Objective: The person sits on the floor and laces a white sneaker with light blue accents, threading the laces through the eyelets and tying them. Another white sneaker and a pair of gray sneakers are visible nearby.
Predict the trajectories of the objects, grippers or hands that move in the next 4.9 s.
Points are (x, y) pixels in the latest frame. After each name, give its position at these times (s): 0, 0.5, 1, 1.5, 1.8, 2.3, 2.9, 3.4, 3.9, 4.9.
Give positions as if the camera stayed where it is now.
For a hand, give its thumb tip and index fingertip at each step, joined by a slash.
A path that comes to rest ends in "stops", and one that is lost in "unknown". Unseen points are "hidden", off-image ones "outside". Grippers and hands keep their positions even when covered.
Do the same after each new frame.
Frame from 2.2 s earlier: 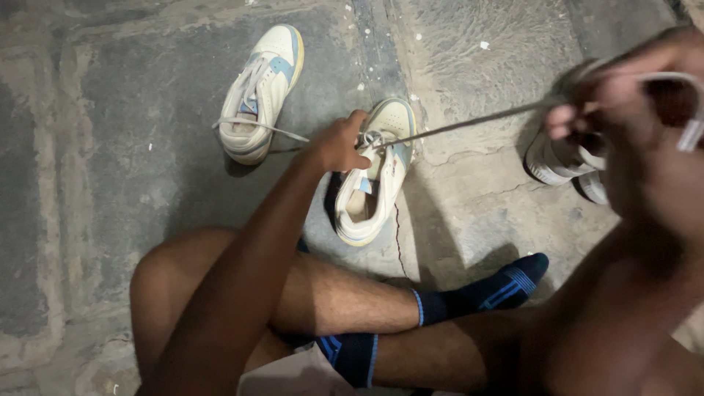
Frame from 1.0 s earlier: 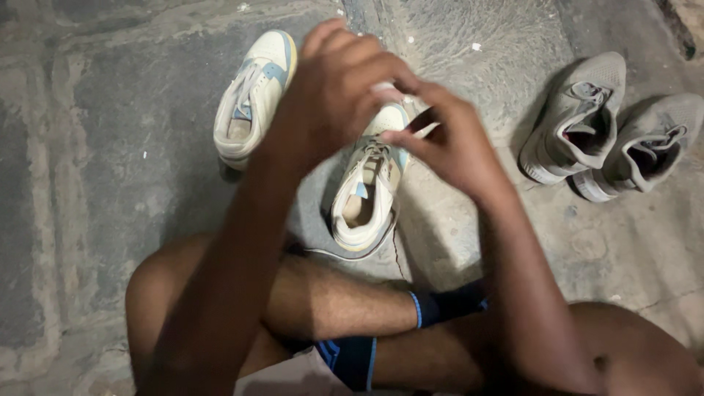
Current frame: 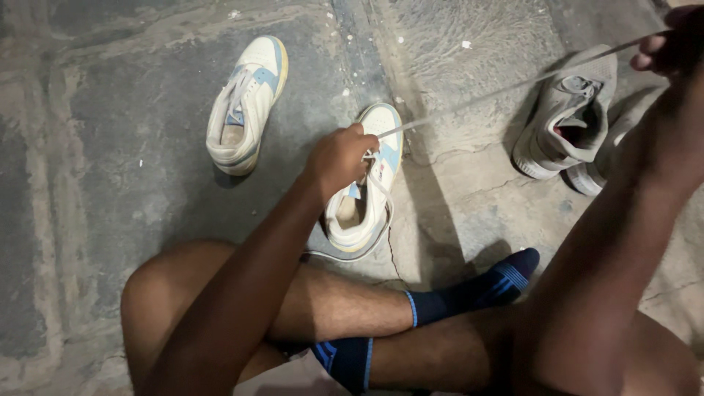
white shoelace: (377, 143) (370, 148) (372, 147) (378, 144) (387, 144) (396, 129) (386, 139) (385, 139) stops
left hand: (366, 164)/(375, 149) (284, 50)/(303, 48) (269, 68)/(204, 26) (369, 115)/(371, 107) (394, 116)/(404, 101) (398, 126)/(394, 89) (382, 171)/(376, 165) stops
right hand: outside/(665, 43) (657, 35)/(655, 25) (651, 62)/(632, 89) (516, 137)/(513, 124) (414, 179)/(405, 140) (414, 170)/(412, 167) (409, 145)/(414, 127) (412, 145)/(415, 126) (410, 157)/(408, 141) (394, 159)/(393, 156)

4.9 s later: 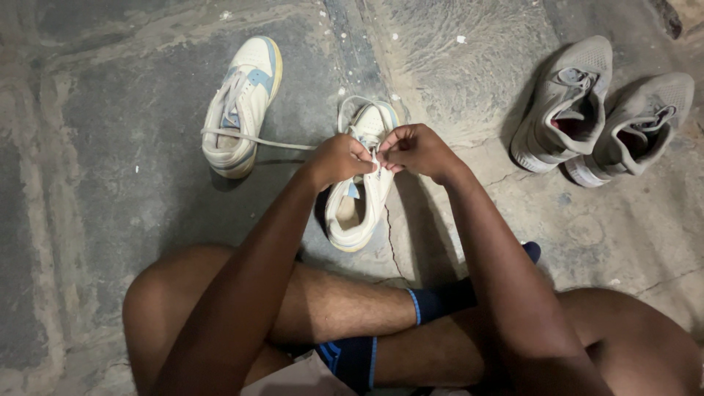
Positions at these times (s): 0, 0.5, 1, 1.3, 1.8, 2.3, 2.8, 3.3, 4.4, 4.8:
white sneaker with light blue accents: (363, 177) (359, 177) (360, 177) (361, 175) (361, 175) (362, 176) (359, 177) (353, 184) stops
white shoelace: (372, 141) (368, 139) (368, 138) (370, 139) (372, 140) (371, 140) (369, 140) (353, 153) (347, 154) (354, 155)
left hand: (374, 171)/(369, 167) (370, 170)/(363, 167) (371, 169)/(365, 167) (373, 169)/(369, 166) (369, 162)/(370, 158) (371, 160)/(368, 153) (370, 163)/(368, 155) (329, 139)/(322, 140) (335, 136)/(332, 126) (344, 172)/(335, 166)
right hand: (385, 158)/(384, 155) (380, 154)/(380, 124) (385, 149)/(386, 138) (393, 154)/(390, 151) (391, 158)/(387, 153) (392, 159)/(383, 156) (382, 164)/(378, 147) (372, 178)/(364, 159) (379, 177)/(367, 125) (379, 179)/(365, 127)

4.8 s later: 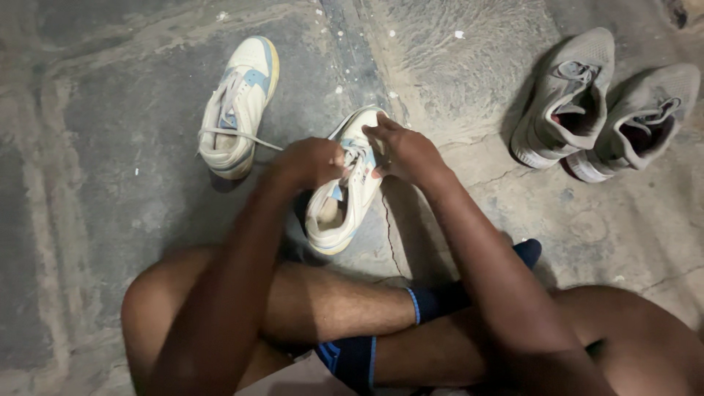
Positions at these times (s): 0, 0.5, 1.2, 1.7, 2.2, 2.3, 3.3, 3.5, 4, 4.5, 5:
white sneaker with light blue accents: (349, 183) (348, 180) (363, 188) (359, 190) (360, 197) (356, 197) (359, 190) (359, 189) stops
white shoelace: (353, 156) (347, 153) (358, 170) (358, 170) (351, 198) (375, 224) (355, 167) (355, 167) (355, 167) (363, 166) (355, 168)
left hand: (344, 173)/(335, 167) (324, 142)/(317, 140) (342, 170)/(345, 143) (354, 175)/(348, 150) (350, 173)/(362, 176) (384, 226)/(400, 228) (352, 180)/(348, 145) (344, 178)/(344, 144) (349, 182)/(354, 168) (374, 198)/(365, 164) (270, 139)/(271, 151)
right hand: (380, 179)/(365, 127) (361, 195)/(374, 124) (385, 181)/(386, 166) (372, 182)/(382, 159) (368, 188)/(376, 166) (365, 188)/(374, 166) (355, 183)/(369, 158) (368, 183)/(376, 152) (380, 177)/(382, 152) (375, 177)/(380, 155) (431, 134)/(434, 120)

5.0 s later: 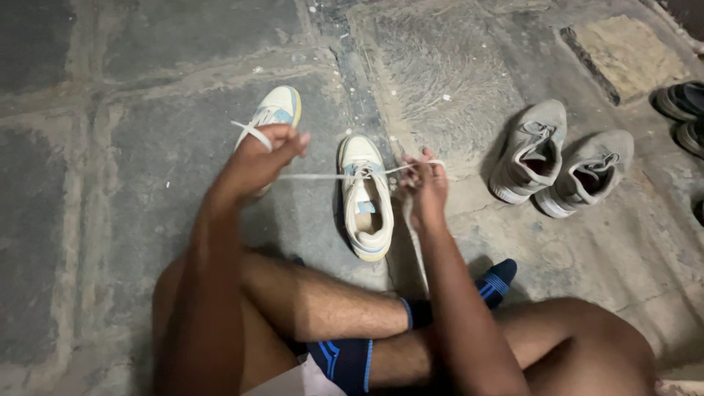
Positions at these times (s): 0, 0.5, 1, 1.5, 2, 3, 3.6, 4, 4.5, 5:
white shoelace: (364, 175) (362, 172) (361, 169) (357, 168) (351, 160) (359, 169) (363, 167) (363, 168) (356, 171) (355, 170)
left hand: (299, 143)/(296, 156) (339, 179)/(334, 164) (349, 157)/(350, 149) (354, 153)/(359, 146) (339, 130)/(363, 132) (346, 186)/(345, 179) (344, 188)/(345, 181) (349, 184)/(349, 177) (299, 136)/(300, 143) (144, 100)/(135, 98)
right hand: (422, 164)/(425, 154) (481, 155)/(471, 146) (412, 160)/(413, 151) (362, 182)/(367, 166) (362, 172)/(359, 172) (366, 175)/(370, 168) (359, 175)/(360, 171) (357, 177)/(356, 176) (358, 182)/(376, 179) (363, 190)/(380, 194)

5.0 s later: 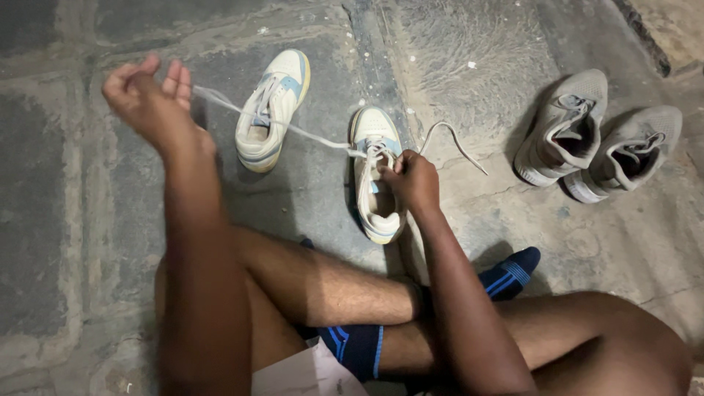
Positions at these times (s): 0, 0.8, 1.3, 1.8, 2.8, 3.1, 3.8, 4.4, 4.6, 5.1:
white shoelace: (372, 151) (383, 147) (384, 154) (386, 154) (372, 145) (372, 144) (381, 150) stops
left hand: (139, 73)/(130, 71) (374, 180)/(389, 157) (375, 174)/(380, 145) (371, 173)/(385, 153) (342, 116)/(344, 114) (321, 92)/(317, 79) (375, 145)/(368, 142) (384, 158)/(377, 157) stops
right hand: (380, 171)/(399, 176) (405, 152)/(410, 148) (400, 165)/(406, 162) (412, 161)/(415, 161) (476, 150)/(469, 142) (412, 150)/(408, 153) (391, 164)/(396, 155) (402, 166)/(391, 165) stops

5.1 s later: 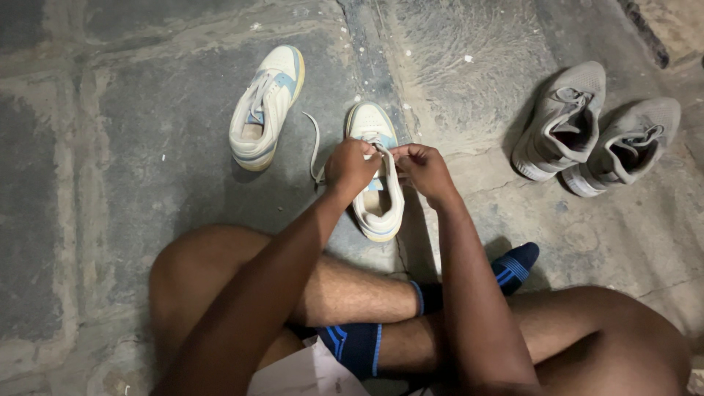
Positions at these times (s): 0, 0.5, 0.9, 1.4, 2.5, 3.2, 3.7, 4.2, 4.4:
left hand: (379, 156)/(371, 153) (381, 158)/(374, 155) (379, 160)/(370, 152) (357, 127)/(353, 118) (349, 134)/(349, 115) (248, 65)/(186, 52) (358, 160)/(354, 140) (355, 152)/(348, 134) (346, 142)/(336, 122)
right hand: (397, 156)/(388, 156) (391, 160)/(389, 154) (404, 152)/(401, 151) (527, 125)/(525, 125) (633, 135)/(628, 129) (578, 119)/(631, 120) (389, 158)/(393, 146) (403, 130)/(401, 115) (480, 119)/(478, 110)

